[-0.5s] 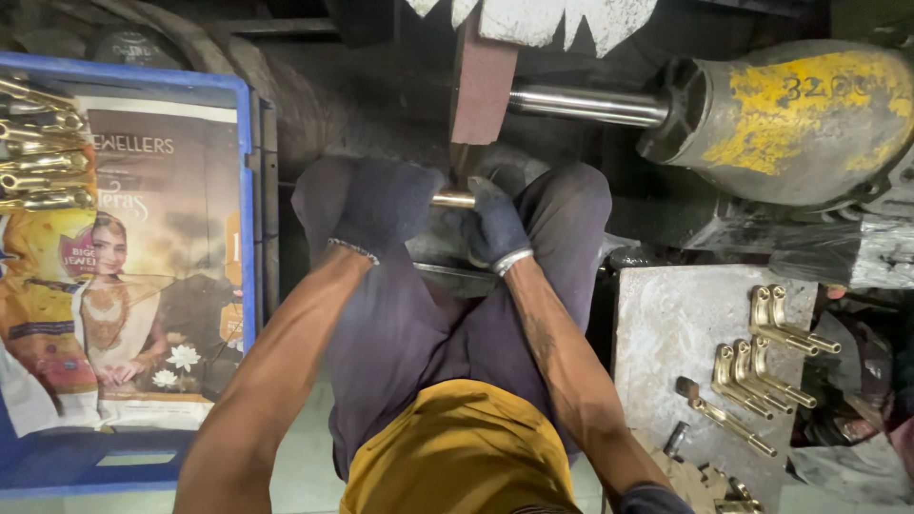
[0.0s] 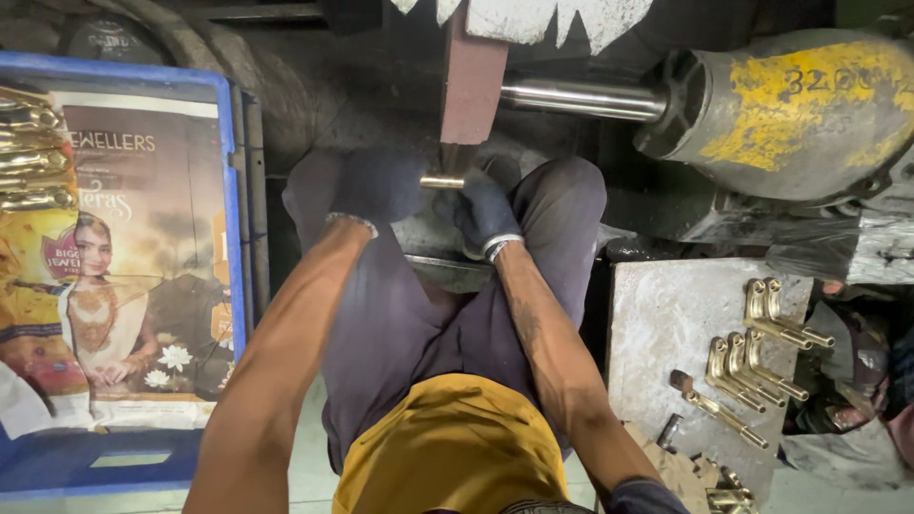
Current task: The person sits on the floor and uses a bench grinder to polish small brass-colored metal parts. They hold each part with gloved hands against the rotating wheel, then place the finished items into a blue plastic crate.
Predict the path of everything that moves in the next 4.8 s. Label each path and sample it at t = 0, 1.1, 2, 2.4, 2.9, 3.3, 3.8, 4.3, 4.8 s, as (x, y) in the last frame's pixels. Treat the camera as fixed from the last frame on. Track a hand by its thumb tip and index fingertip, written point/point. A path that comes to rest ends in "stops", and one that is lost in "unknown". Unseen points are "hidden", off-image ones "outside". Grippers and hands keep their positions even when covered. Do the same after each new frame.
L-shaped brass lever handle: (443, 183) (469, 315) (440, 185) (442, 186) (433, 186) (440, 185) (440, 182) (434, 183) (450, 288)
left hand: (418, 184)/(414, 177) (437, 347)/(437, 319) (424, 164)/(416, 125) (427, 154)/(418, 118) (421, 137)/(411, 110) (427, 129)/(422, 108) (422, 121)/(422, 103) (420, 123)/(417, 107) (414, 336)/(411, 313)
right hand: (461, 176)/(456, 177) (524, 322)/(525, 289) (488, 204)/(486, 182) (491, 201)/(486, 184) (484, 199)/(474, 192) (493, 195)/(481, 196) (491, 187)/(477, 182) (484, 190)/(472, 195) (507, 284)/(497, 250)

